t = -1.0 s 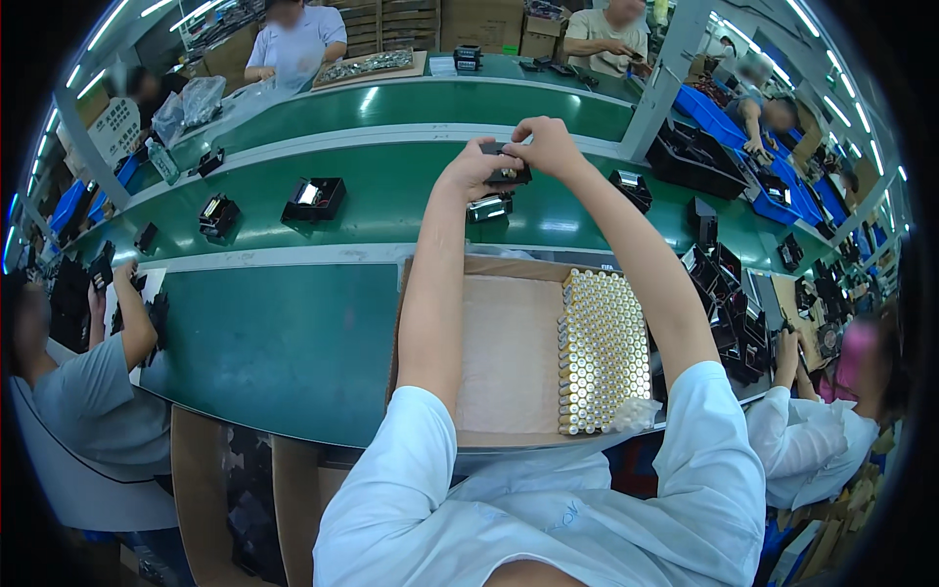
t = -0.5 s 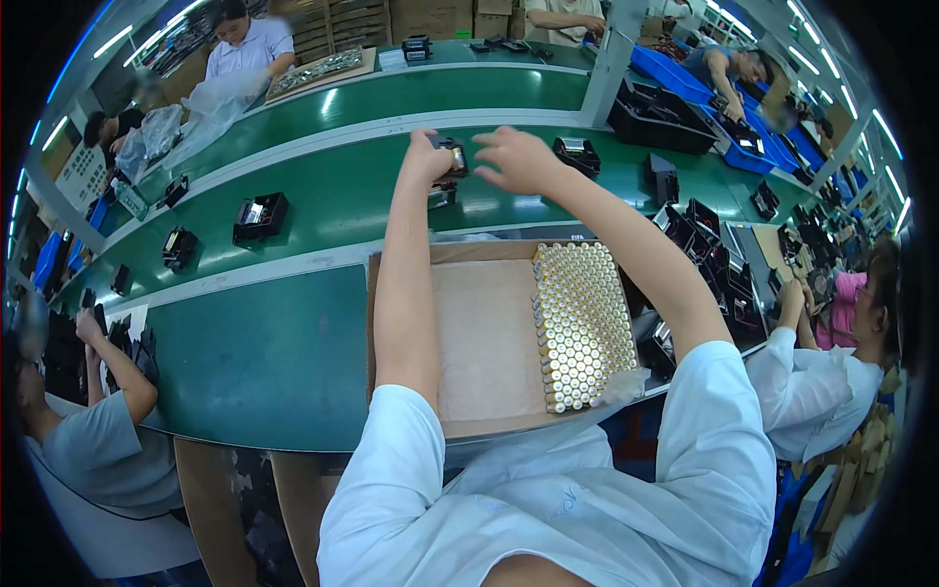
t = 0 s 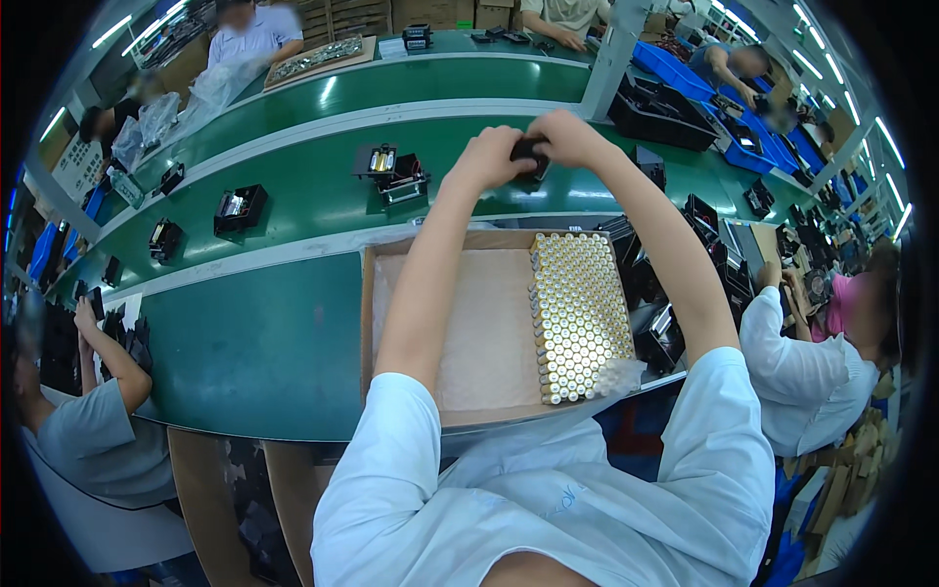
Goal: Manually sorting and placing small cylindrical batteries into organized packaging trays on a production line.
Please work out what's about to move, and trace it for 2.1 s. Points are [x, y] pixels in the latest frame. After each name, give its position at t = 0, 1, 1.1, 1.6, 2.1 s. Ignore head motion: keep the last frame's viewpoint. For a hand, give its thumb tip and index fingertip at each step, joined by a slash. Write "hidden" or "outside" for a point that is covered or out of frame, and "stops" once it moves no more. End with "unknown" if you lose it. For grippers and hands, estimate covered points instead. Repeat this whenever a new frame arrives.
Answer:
black plastic battery holder: [528, 151] [539, 146] [543, 145] [555, 145] [584, 145]
small bunch of white and gold batteries: hidden hidden [583, 277] [582, 179] [583, 148]
left hand: [519, 159]/[515, 133] [526, 140]/[527, 139] [531, 141]/[532, 138] [543, 142]/[544, 139] [569, 131]/[557, 124]
right hand: [544, 147]/[542, 140] [565, 226]/[549, 223] [591, 268]/[571, 273] [589, 189]/[582, 185] [583, 145]/[587, 149]

